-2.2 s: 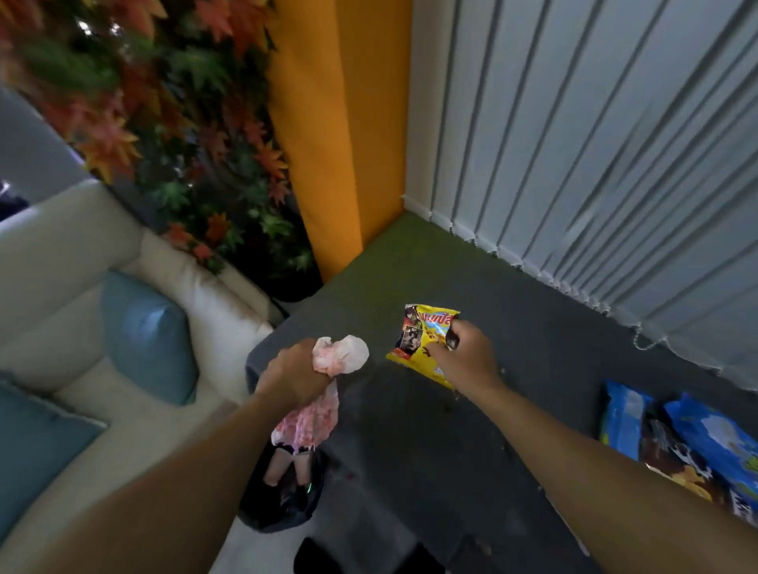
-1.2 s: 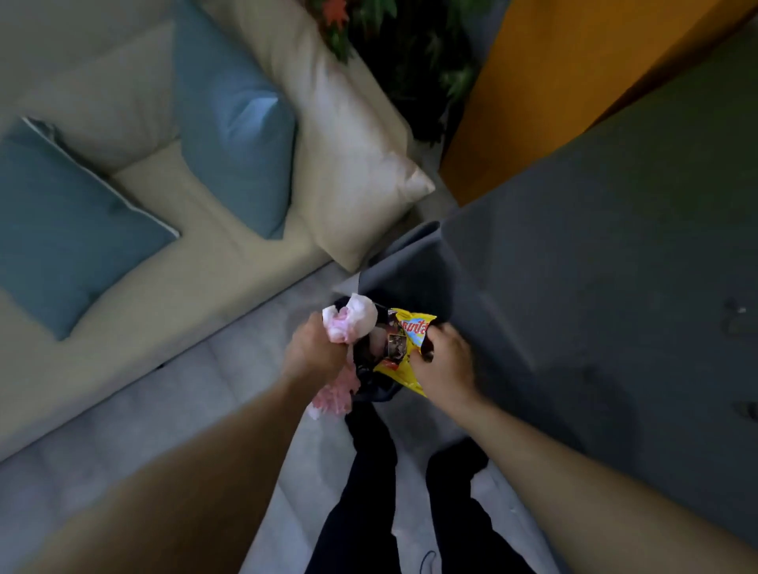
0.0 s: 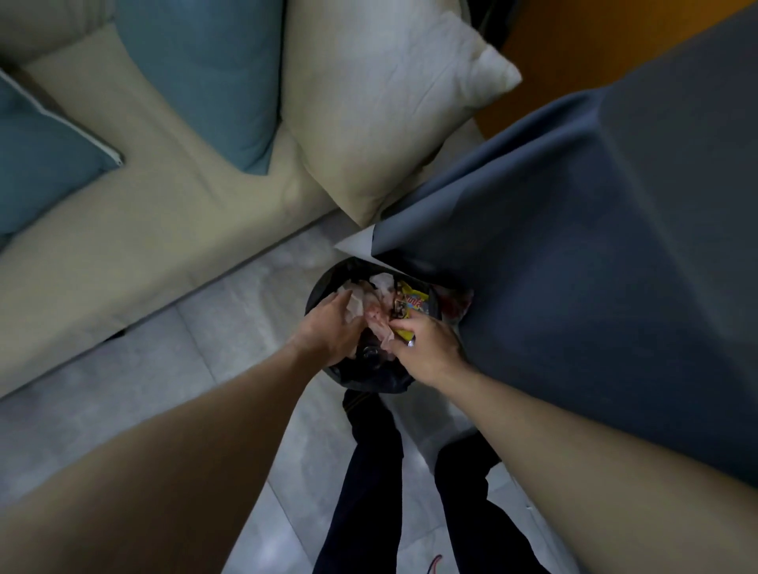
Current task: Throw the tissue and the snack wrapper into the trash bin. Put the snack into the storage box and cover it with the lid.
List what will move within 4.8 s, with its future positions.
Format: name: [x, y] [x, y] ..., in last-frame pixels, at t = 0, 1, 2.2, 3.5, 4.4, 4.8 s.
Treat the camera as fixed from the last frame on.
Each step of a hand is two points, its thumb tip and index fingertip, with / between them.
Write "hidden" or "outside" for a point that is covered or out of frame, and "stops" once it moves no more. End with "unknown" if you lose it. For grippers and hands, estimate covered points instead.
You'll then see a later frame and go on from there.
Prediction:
crumpled pink and white tissue: [371, 310] outside hidden hidden hidden hidden
yellow snack wrapper: [411, 308] outside hidden hidden hidden hidden

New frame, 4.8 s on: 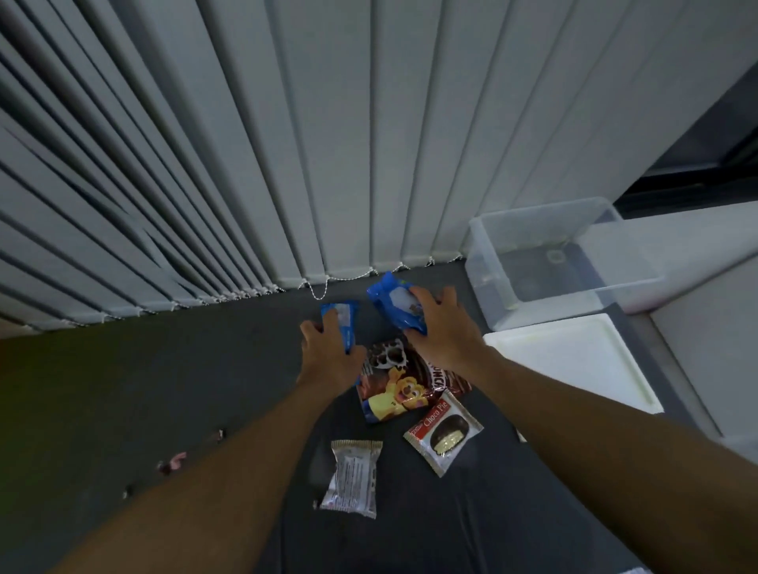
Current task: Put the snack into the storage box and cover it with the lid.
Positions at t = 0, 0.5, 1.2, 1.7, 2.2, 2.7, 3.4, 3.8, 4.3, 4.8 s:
blue snack pack with yellow lettering: [403, 305] [510, 221] [502, 271] [501, 274] [510, 274] stops
slim blue snack pack: [341, 331] [421, 287] [445, 303] [441, 306] [524, 250] [558, 255] [536, 275] [536, 281] [538, 275] [535, 273]
left hand: [361, 346]/[337, 312] [437, 293]/[415, 257] [456, 303]/[421, 269] [451, 304]/[413, 271] [532, 250]/[501, 219] [570, 256]/[544, 228] [542, 294]/[528, 246] [541, 296]/[534, 257] [536, 296]/[530, 258] [534, 263]/[524, 241]
right hand: [404, 329]/[412, 286] [508, 249]/[535, 205] [494, 283]/[506, 260] [488, 286]/[495, 276] [599, 248]/[630, 220] [602, 249]/[632, 222] [596, 250]/[629, 220] [596, 251]/[629, 220] [595, 253]/[628, 220] [597, 253]/[612, 228]

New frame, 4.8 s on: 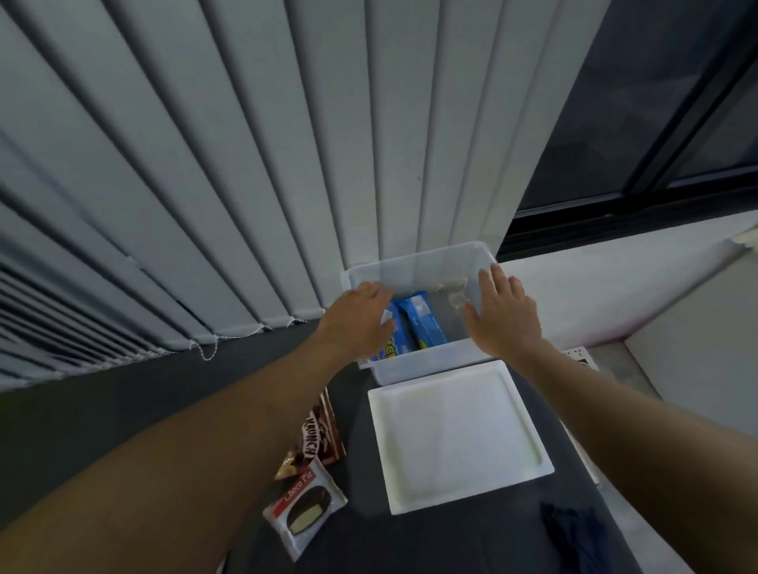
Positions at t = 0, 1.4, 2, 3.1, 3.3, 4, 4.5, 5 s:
red and white Choco Pie packet: [304, 508] [305, 512] [315, 420] [447, 298] [443, 300] [457, 304] stops
silver-white snack packet: hidden [202, 570] [228, 438] [353, 307] [352, 307] [379, 283] [454, 308] [470, 331]
left hand: [391, 318]/[388, 294] [226, 559]/[204, 511] [254, 435]/[222, 419] [367, 313]/[348, 289] [369, 317]/[348, 291] [389, 290]/[368, 249] [457, 320]/[447, 286] [465, 343]/[474, 312]
right hand: [464, 302]/[482, 274] [301, 537]/[273, 491] [295, 447]/[292, 399] [442, 297]/[460, 291] [437, 307]/[453, 301] [490, 309]/[512, 283] [496, 306]/[513, 277] [497, 303]/[512, 274]

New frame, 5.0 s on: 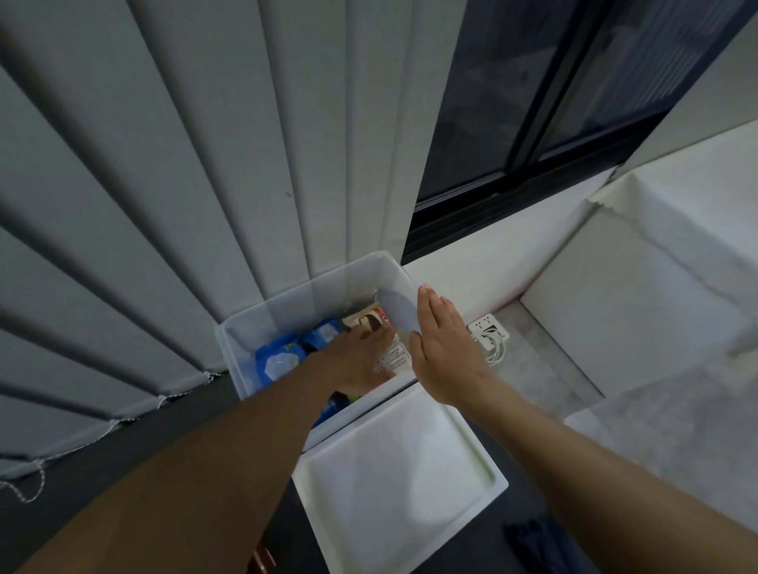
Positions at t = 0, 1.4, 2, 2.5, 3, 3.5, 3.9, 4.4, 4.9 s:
brown Koko Krunch bag: [261, 560] [261, 560] [187, 567] [150, 573] [161, 419] [326, 349] [322, 367] [327, 375] [327, 375]
left hand: [389, 370]/[391, 330] [180, 445]/[153, 396] outside outside [61, 488]/[63, 429] [279, 370]/[287, 353] [286, 405]/[280, 389] [286, 440]/[281, 439] [332, 525]/[302, 496]
right hand: [416, 324]/[424, 286] [276, 400]/[284, 360] outside/[211, 533] [183, 550]/[162, 513] [230, 387]/[208, 353] [383, 328]/[358, 314] [358, 374]/[352, 369] [368, 386]/[366, 370] [447, 458]/[451, 410]

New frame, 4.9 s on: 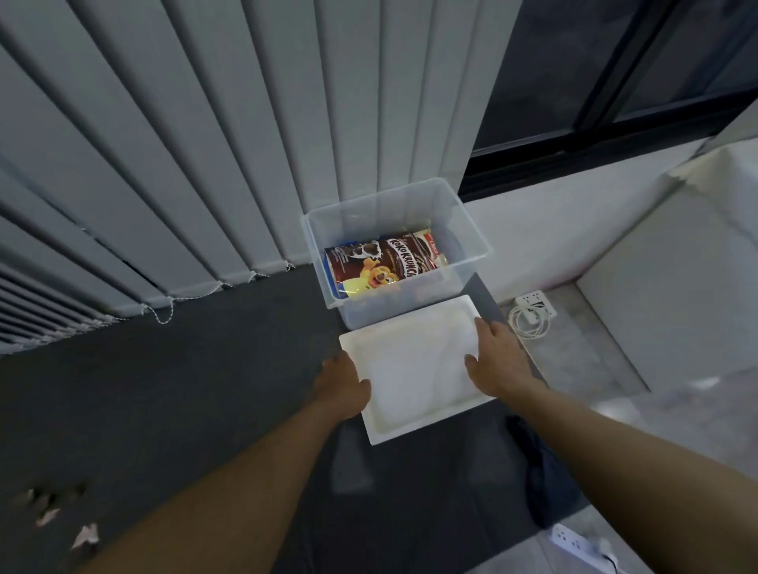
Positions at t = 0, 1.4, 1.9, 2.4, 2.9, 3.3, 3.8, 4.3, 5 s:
white box lid: [418, 367] [430, 282] [396, 256] [387, 237] [385, 239] [389, 239] stops
left hand: [367, 379]/[347, 359] [369, 312]/[352, 289] [322, 269]/[313, 265] [314, 262]/[305, 248] [359, 236]/[327, 229] [370, 233]/[357, 205] stops
right hand: [468, 354]/[479, 321] [510, 255]/[510, 251] [479, 232]/[472, 238] [467, 209]/[463, 214] [407, 217]/[431, 186] [396, 221]/[400, 194] [393, 220]/[399, 191] [394, 216]/[411, 186] [397, 218]/[412, 195]

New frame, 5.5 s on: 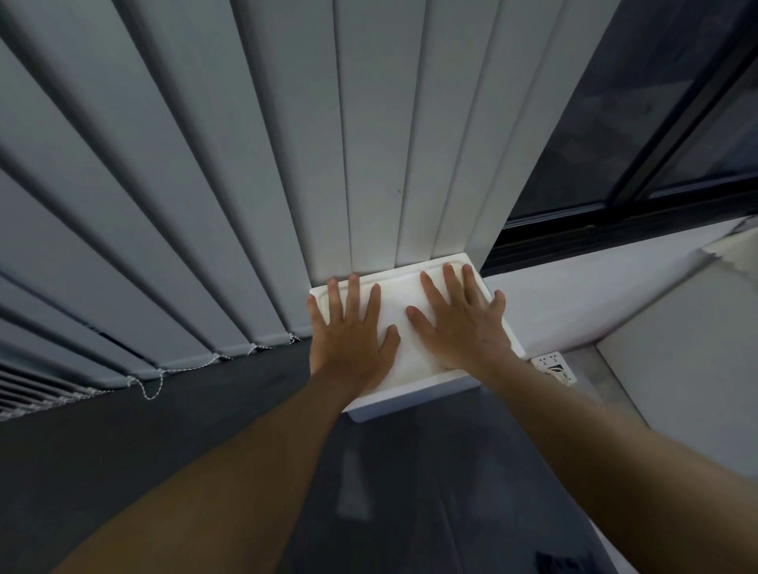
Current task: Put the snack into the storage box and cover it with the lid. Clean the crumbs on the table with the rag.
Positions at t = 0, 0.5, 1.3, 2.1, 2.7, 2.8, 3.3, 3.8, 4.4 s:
dark blue rag: [567, 565] [567, 565] [567, 565] [567, 565] [567, 565] [567, 565] [567, 565] [567, 565] outside
left hand: [392, 324]/[372, 283] [392, 331]/[367, 291] [325, 359]/[316, 318] outside outside outside outside outside/[319, 532] outside/[355, 551]
right hand: [413, 307]/[429, 270] [410, 310]/[424, 274] [391, 330]/[404, 298] outside/[58, 417] outside outside outside/[83, 556] outside/[448, 507] outside/[513, 557]

